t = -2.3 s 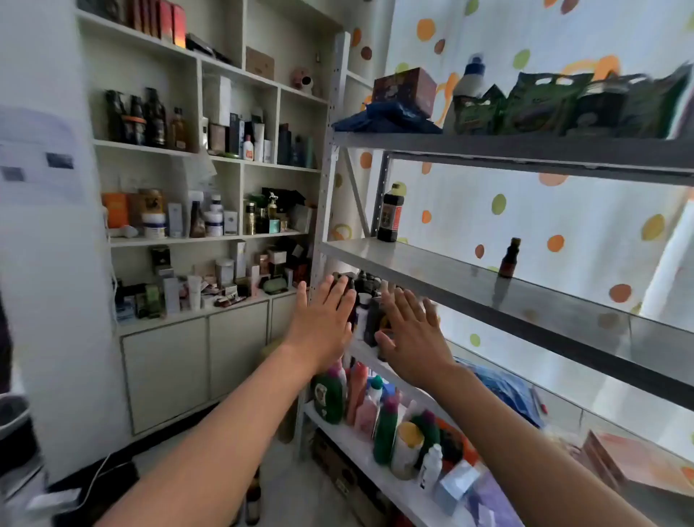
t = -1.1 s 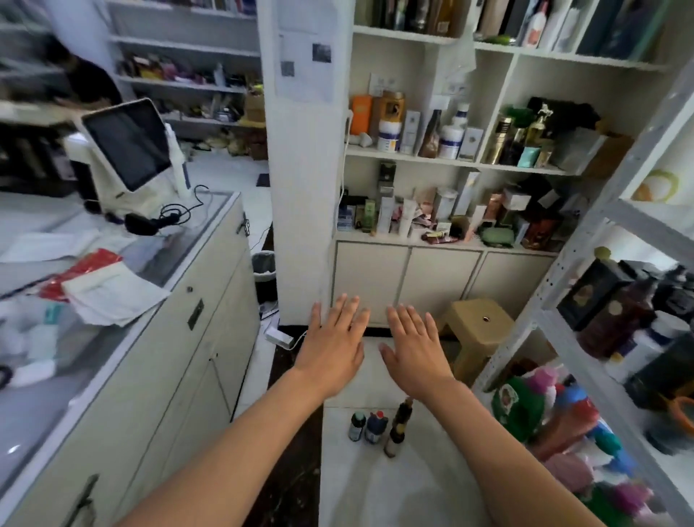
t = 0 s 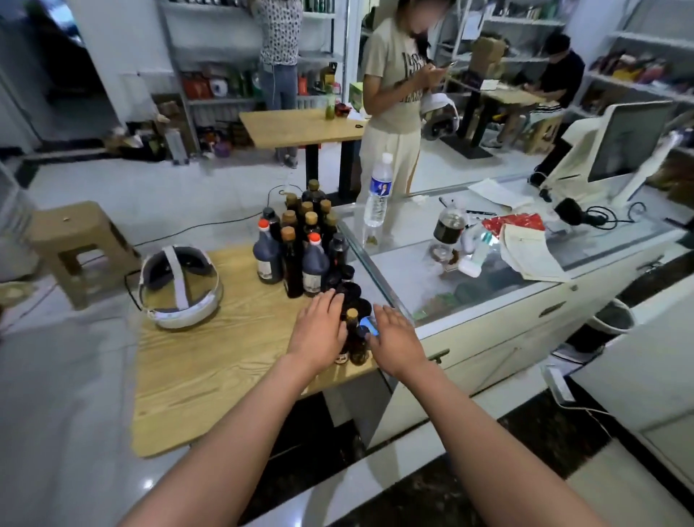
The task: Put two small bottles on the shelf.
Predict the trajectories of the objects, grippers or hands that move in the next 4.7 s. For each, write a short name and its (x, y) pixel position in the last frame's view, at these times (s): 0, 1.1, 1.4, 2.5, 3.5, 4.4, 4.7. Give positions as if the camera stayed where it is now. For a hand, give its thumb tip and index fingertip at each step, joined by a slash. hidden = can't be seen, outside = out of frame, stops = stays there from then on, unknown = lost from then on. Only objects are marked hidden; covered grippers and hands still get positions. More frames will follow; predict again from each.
small orange oil bottle with black cap: (359, 348) (357, 342) (370, 359) hidden hidden hidden hidden
left hand: (345, 320)/(339, 288) (338, 344)/(347, 329) (356, 360)/(359, 342) unknown
right hand: (368, 329)/(377, 301) (361, 346)/(364, 328) (370, 362)/(377, 345) unknown

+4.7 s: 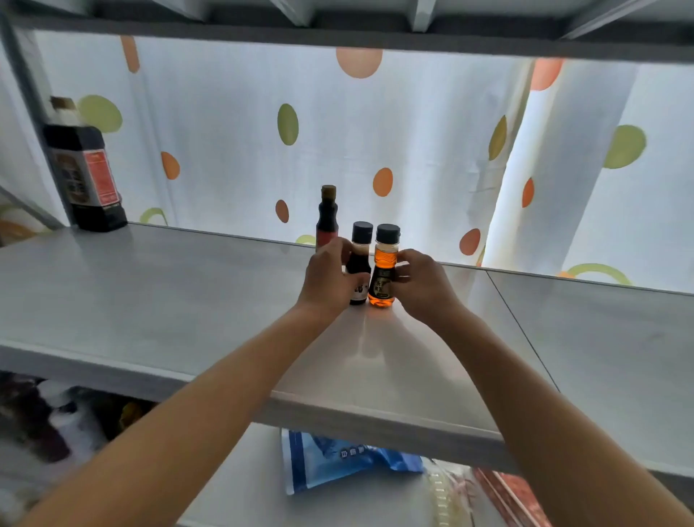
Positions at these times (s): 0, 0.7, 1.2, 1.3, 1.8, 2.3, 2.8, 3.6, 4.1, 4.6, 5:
small dark sauce bottle with black cap: (359, 264) (349, 227) stops
small orange oil bottle with black cap: (383, 267) (368, 228) (367, 228) (367, 229) (367, 223) stops
left hand: (364, 278)/(357, 254) (354, 236)/(346, 222) (354, 236)/(342, 225) (354, 236)/(342, 226) (349, 271)/(341, 268) (345, 326)/(336, 327) (367, 468)/(350, 405) unknown
right hand: (386, 287)/(385, 267) (374, 240)/(375, 239) (370, 243)/(370, 233) (369, 249)/(369, 237) (370, 279)/(372, 282) (372, 329)/(376, 323) (428, 472)/(407, 390) unknown

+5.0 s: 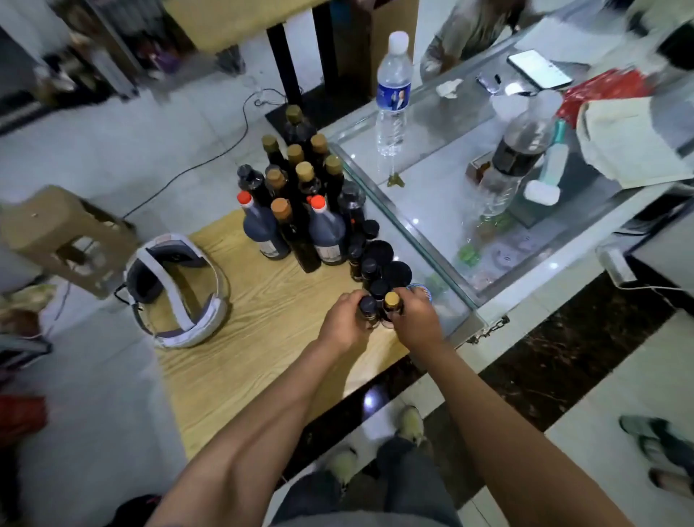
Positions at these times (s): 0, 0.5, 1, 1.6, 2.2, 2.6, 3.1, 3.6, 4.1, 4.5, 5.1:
small amber oil bottle with black cap: (368, 312) (377, 336) (420, 386) outside hidden hidden hidden hidden hidden hidden hidden
small red-label bottle with gold cap: (391, 308) (398, 335) (449, 410) outside hidden hidden hidden hidden hidden hidden hidden
left hand: (369, 326)/(368, 299) (383, 341)/(368, 328) (430, 408)/(417, 383) outside unknown
right hand: (394, 315)/(393, 298) (393, 340)/(398, 321) (444, 403)/(460, 406) outside unknown

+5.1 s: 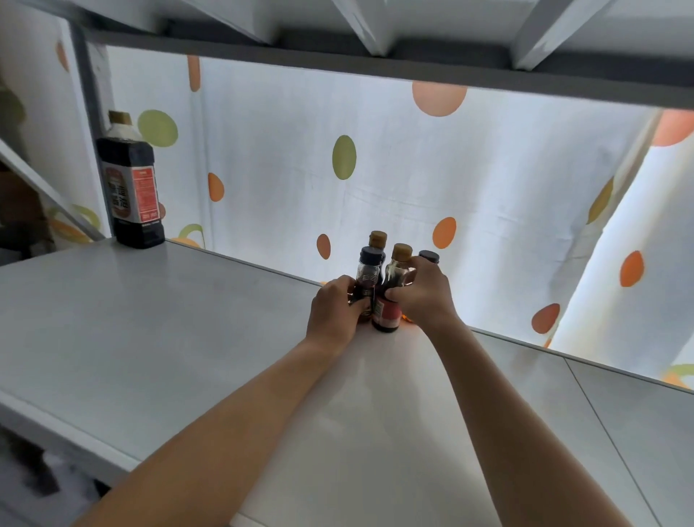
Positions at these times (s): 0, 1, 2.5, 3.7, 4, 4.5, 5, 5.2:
left hand: (366, 300)/(361, 291) (374, 382)/(356, 322) unknown
right hand: (393, 292)/(397, 268) (425, 367)/(427, 342) unknown

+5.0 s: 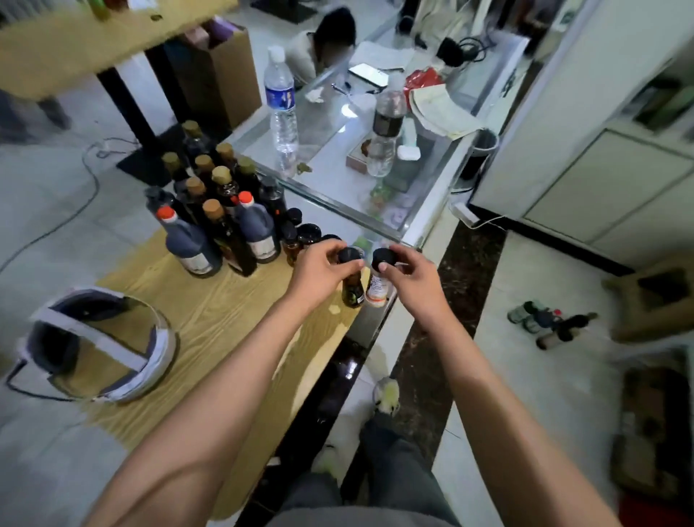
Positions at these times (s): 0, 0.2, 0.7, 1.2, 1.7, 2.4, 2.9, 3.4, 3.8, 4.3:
small amber oil bottle with black and gold label: (351, 277) (414, 295) outside hidden hidden hidden hidden hidden hidden hidden
white pepper shaker with black cap: (380, 277) (449, 305) outside hidden hidden hidden hidden hidden hidden hidden
left hand: (363, 263)/(354, 256) (439, 272)/(426, 264) outside unknown
right hand: (383, 266)/(388, 248) (459, 284)/(463, 263) outside unknown

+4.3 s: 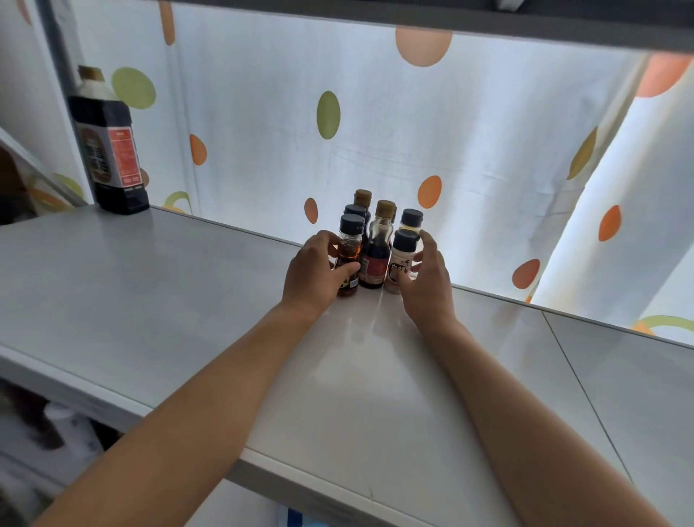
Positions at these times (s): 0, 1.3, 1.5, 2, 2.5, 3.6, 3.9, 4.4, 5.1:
left hand: (357, 263)/(339, 245) (326, 426)/(310, 376) outside/(318, 450) unknown
right hand: (399, 270)/(420, 229) (411, 427)/(419, 385) outside/(438, 461) unknown

